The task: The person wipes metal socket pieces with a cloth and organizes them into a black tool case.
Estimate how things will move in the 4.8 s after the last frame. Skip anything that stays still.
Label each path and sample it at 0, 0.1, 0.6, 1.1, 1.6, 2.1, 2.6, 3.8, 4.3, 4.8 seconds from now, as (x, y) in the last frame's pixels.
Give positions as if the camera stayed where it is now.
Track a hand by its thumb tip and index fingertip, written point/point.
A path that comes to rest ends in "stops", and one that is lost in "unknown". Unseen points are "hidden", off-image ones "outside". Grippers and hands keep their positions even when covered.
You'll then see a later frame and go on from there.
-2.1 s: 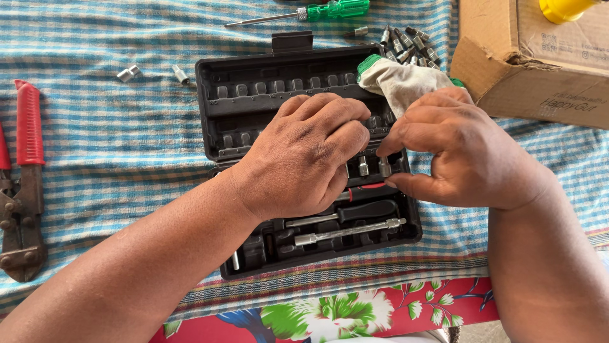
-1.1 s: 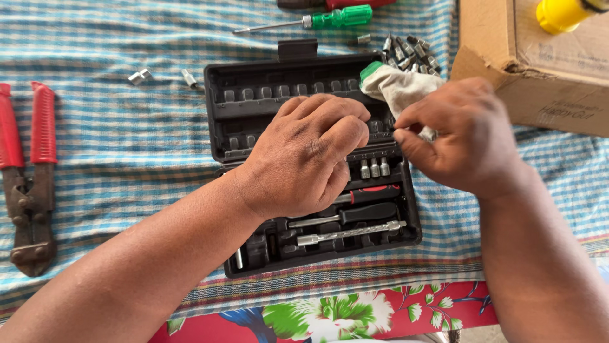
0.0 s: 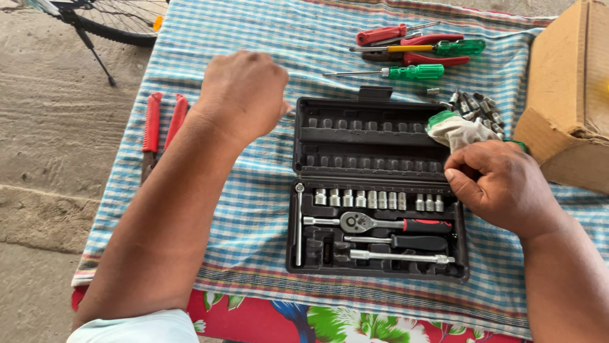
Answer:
white and green cloth: (457, 131) (457, 131) (489, 149) (521, 160) (478, 167) (481, 163) (471, 169) (482, 158) (458, 150) (465, 160)
silver metal socket: hidden hidden (325, 85) (438, 158) (436, 163) (438, 170) hidden (422, 165) (429, 163) (436, 161)
left hand: (283, 101)/(269, 95) (290, 112)/(270, 104) (322, 92)/(320, 76) (435, 163)/(455, 147) (439, 166)/(454, 148) (438, 171)/(465, 156) (441, 178)/(433, 163) (434, 169)/(436, 157) (429, 169)/(413, 160) (436, 169)/(420, 159)
right hand: (449, 175)/(453, 171) (449, 173)/(450, 167) (483, 131)/(496, 126) (494, 140)/(491, 137) (447, 173)/(463, 147) (462, 167)/(471, 141) (458, 157)/(483, 152) (469, 163)/(488, 150) (430, 181)/(454, 163) (465, 152)/(471, 149)

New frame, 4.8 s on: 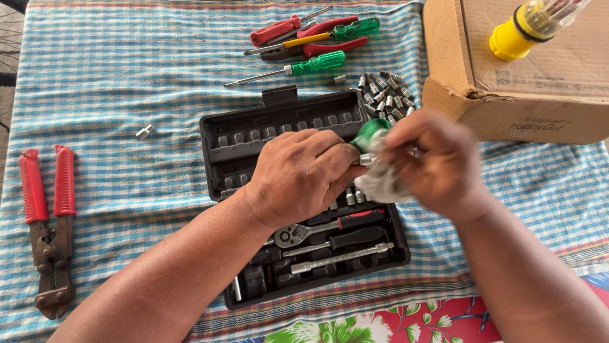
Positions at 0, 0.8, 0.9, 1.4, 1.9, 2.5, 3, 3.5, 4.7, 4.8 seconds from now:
white and green cloth: (379, 162) (401, 117) stops
silver metal socket: (365, 159) (363, 160) (364, 161) (366, 156) (370, 165) (367, 166) (362, 166) (384, 189) stops
left hand: (364, 169)/(347, 163) (359, 163)/(352, 153) (359, 165)/(355, 151) (357, 165)/(361, 143) (362, 166)/(365, 149) (367, 177)/(356, 163) (363, 180)/(356, 141) (350, 152)/(349, 129) (140, 110)/(148, 113) (132, 128)/(140, 130)
right hand: (385, 147)/(389, 144) (359, 174)/(371, 153) (360, 173)/(373, 152) (361, 169)/(375, 151) (357, 176)/(377, 151) (362, 176)/(368, 159) (357, 179)/(365, 159) (387, 206)/(386, 181) (386, 205)/(378, 177) (385, 205)/(378, 177)

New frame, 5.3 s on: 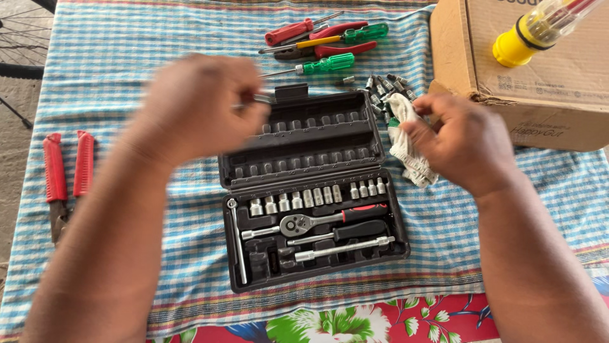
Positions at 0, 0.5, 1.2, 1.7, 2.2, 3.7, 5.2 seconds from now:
white and green cloth: (409, 141) (366, 152) (368, 162) (366, 163) (365, 162) (365, 154) (399, 127)
silver metal socket: (262, 98) hidden hidden (351, 151) hidden hidden (346, 192)
left hand: (253, 105)/(251, 103) (352, 156)/(348, 144) (351, 155)/(356, 145) (355, 160)/(352, 144) (358, 162)/(340, 153) (354, 160)/(356, 145) (354, 187)/(340, 184)
right hand: (407, 125)/(420, 111) (373, 154)/(371, 146) (370, 158)/(371, 150) (371, 162)/(369, 152) (368, 164)/(369, 153) (365, 159)/(373, 152) (412, 111)/(411, 110)

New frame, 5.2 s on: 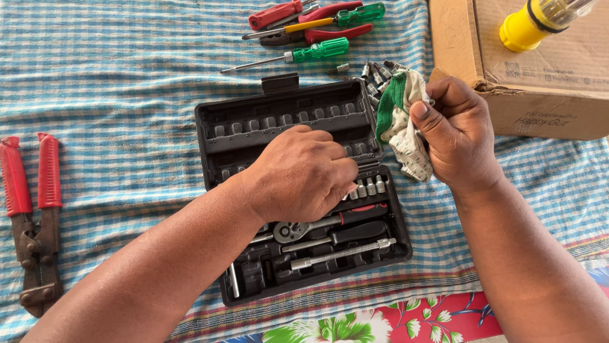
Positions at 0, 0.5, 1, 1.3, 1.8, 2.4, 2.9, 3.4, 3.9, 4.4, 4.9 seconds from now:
white and green cloth: (403, 124) (404, 120) (473, 126) (390, 147) (395, 140) (457, 136) (382, 145) (379, 144) (384, 140) (380, 130) (394, 141)
black tool case: (301, 186) (301, 186) (301, 186) (301, 186) (301, 186) (291, 192) (289, 192) (289, 192) (297, 180) (292, 164) (295, 173)
small metal bit socket: (343, 68) (343, 68) (343, 68) (343, 68) (343, 68) (343, 68) (343, 68) hidden hidden hidden (223, 169)
left hand: (353, 188)/(338, 184) (336, 188)/(330, 193) (343, 184)/(333, 189) (355, 189)/(344, 193) (361, 180)/(347, 180) (302, 109)/(302, 90) (327, 76)/(327, 82) (335, 50)/(341, 41) (192, 156)/(187, 142) (178, 123)/(176, 114) (228, 172)/(225, 159)
right hand: (416, 105)/(414, 104) (416, 102)/(414, 101) (538, 81)/(521, 98) (388, 153)/(390, 140) (392, 147)/(387, 131) (377, 155)/(373, 140) (378, 153)/(368, 139) (379, 152)/(368, 136) (379, 151)/(370, 127) (376, 137)/(379, 132) (385, 140)/(379, 124)

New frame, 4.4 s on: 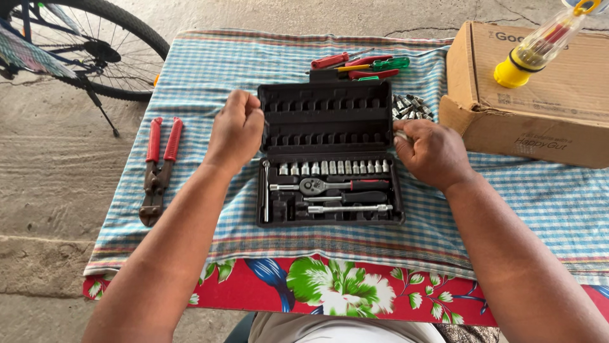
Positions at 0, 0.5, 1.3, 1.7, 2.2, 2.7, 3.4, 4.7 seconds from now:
white and green cloth: (402, 135) (406, 135) (405, 152) (446, 186) (437, 177) (421, 166) (422, 182) (424, 179)
small metal bit socket: hidden (278, 133) (273, 126) (256, 112) (255, 116) (243, 126) hidden hidden
left hand: (255, 111)/(255, 108) (281, 135)/(280, 125) (278, 126)/(276, 121) (261, 112)/(260, 104) (257, 118)/(258, 107) (246, 125)/(252, 123) (247, 139)/(254, 130) (330, 55)/(327, 65)
right hand: (397, 140)/(402, 138) (399, 134)/(395, 123) (362, 204)/(362, 197) (411, 153)/(415, 148) (409, 153)/(416, 146) (403, 157)/(407, 147) (397, 153)/(404, 148) (397, 152)/(402, 145)

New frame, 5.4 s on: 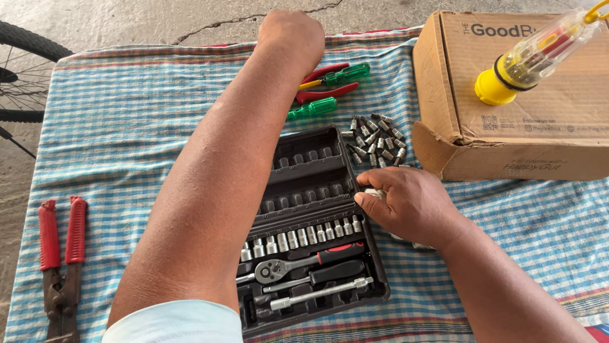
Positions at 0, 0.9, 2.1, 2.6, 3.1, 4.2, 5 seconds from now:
white and green cloth: (379, 198) (406, 214) (362, 239) (371, 239) (371, 246) (373, 237) (368, 230)
steel extension bar: hidden (295, 56) (324, 228) (344, 231) (363, 237) (340, 233) (335, 225)
left hand: (300, 50)/(302, 45) (290, 6)/(275, 21) (331, 239)/(313, 234) (332, 251)/(326, 230) (344, 250)/(327, 240) (325, 257)/(322, 239) (314, 248)/(278, 243)
right hand: (359, 198)/(363, 182) (372, 188)/(368, 180) (356, 227)/(348, 213) (371, 231)/(365, 225) (368, 242)/(366, 237) (373, 233)/(368, 228) (369, 224)/(370, 221)

